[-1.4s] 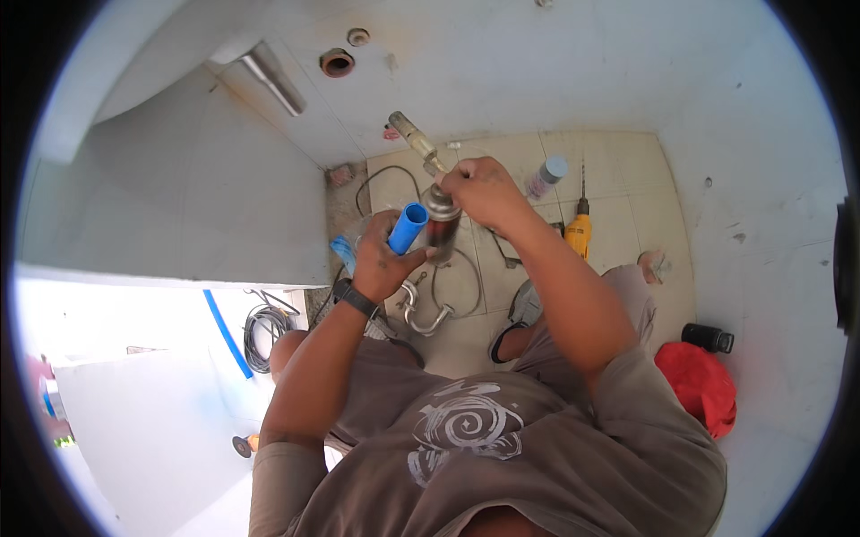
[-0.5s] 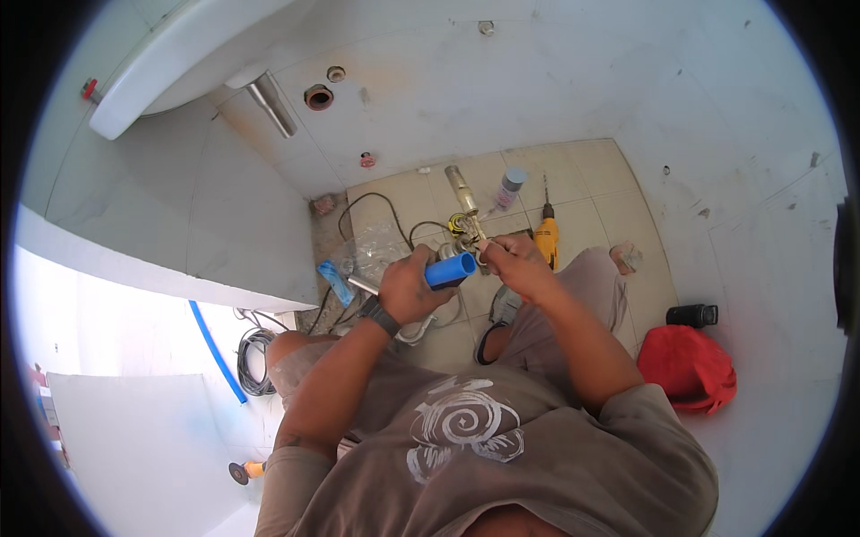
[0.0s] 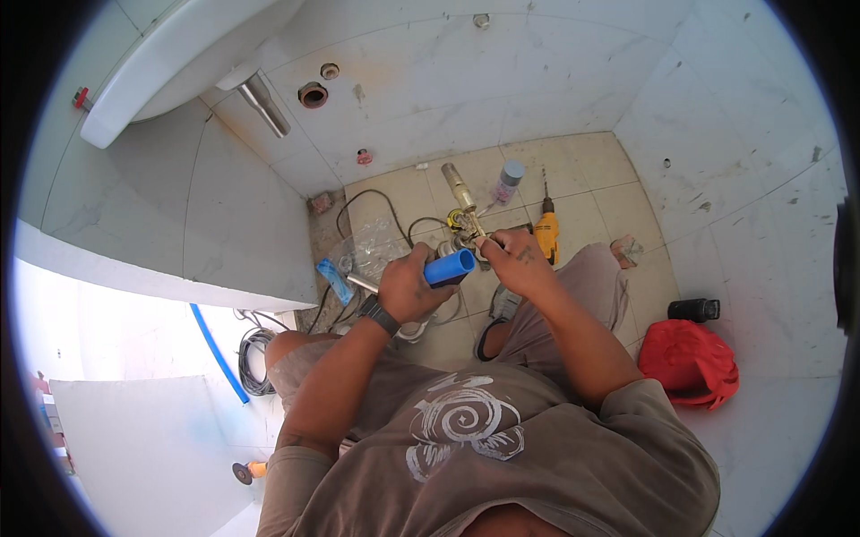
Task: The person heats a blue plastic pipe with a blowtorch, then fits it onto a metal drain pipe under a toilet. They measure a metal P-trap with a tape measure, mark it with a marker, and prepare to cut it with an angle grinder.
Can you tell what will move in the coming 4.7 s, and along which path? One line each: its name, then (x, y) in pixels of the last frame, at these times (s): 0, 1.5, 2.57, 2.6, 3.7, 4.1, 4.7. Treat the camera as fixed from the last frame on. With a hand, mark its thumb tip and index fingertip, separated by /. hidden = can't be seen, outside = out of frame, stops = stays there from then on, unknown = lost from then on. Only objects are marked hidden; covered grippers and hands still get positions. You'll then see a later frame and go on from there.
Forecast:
short blue plastic pipe: (447, 267) (387, 264) (407, 261) (411, 257) (482, 166) (457, 160) (457, 153)
gas canister blowtorch: (472, 232) (425, 241) (429, 216) (429, 211) (378, 211) (379, 226) (389, 233)
small red lighter: hidden (462, 237) hidden hidden (464, 271) stops
left hand: (455, 291)/(428, 263) (433, 291)/(417, 256) (433, 279)/(403, 250) (432, 281)/(402, 250) (407, 251)/(376, 206) (402, 261)/(380, 220) (414, 267)/(386, 224)
right hand: (476, 241)/(493, 259) (455, 243)/(464, 249) (412, 267)/(406, 226) (416, 265)/(408, 223) (490, 148)/(472, 157) (458, 170)/(455, 163) (460, 168)/(471, 160)

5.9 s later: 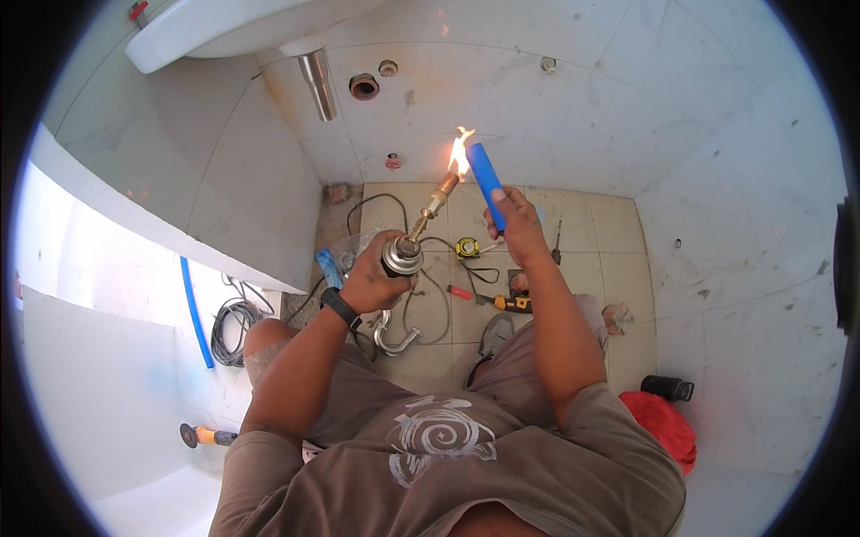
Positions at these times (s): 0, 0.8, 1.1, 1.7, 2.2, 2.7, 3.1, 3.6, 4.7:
left hand: (412, 281)/(403, 236) (411, 281)/(403, 236) (409, 279)/(403, 236) (410, 280)/(399, 237) (405, 280)/(395, 232) stops

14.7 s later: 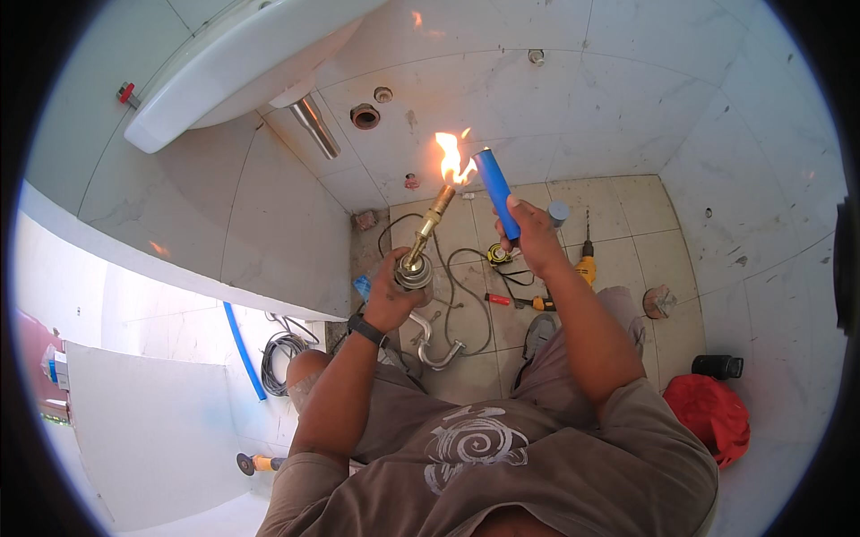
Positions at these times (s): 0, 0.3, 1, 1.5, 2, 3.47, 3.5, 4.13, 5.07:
short blue plastic pipe: (499, 192) (504, 195) (505, 195) (504, 198) (522, 183) (599, 211) (596, 212) (584, 221) (367, 183)
gas canister blowtorch: (413, 268) (412, 267) (416, 270) (416, 270) (418, 274) (481, 213) (483, 214) (490, 215) (439, 193)
left hand: (427, 292)/(409, 249) (426, 293)/(408, 249) (429, 295)/(410, 250) (427, 293)/(411, 251) (433, 296)/(420, 259) (482, 235)/(465, 212) (485, 236)/(469, 212) (493, 239)/(477, 215) (373, 195)/(365, 185)
right hand: (509, 198)/(497, 214) (508, 198)/(502, 213) (510, 197)/(503, 210) (506, 200)/(502, 213) (512, 199)/(520, 196) (594, 218)/(594, 225) (592, 221)/(594, 226) (576, 237)/(584, 229) (375, 202)/(372, 188)

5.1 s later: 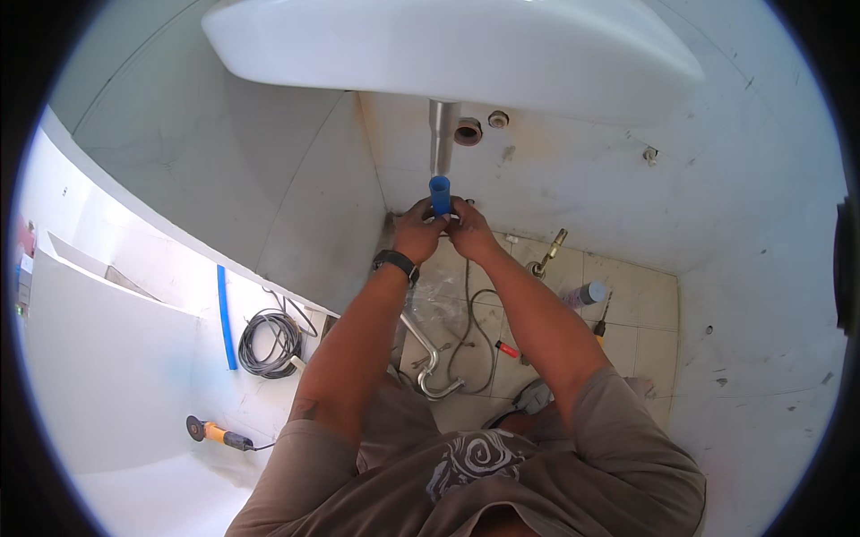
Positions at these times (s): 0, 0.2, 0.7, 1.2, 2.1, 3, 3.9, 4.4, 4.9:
short blue plastic pipe: (441, 197) (442, 189) (444, 184) (445, 182) (441, 182) (438, 183) (443, 182) stops
left hand: (446, 215)/(437, 197) (442, 204)/(435, 189) (443, 193)/(436, 178) (443, 192)/(436, 175) (440, 193)/(435, 173) (437, 194)/(431, 174) (444, 191)/(436, 175) (448, 191)/(440, 175) (457, 196)/(449, 182)
right hand: (441, 220)/(441, 203) (442, 208)/(440, 193) (442, 195)/(440, 183) (441, 193)/(441, 181) (442, 197)/(442, 181) (434, 196)/(436, 182) (442, 194)/(442, 179) (449, 195)/(447, 176) (449, 208)/(450, 176)

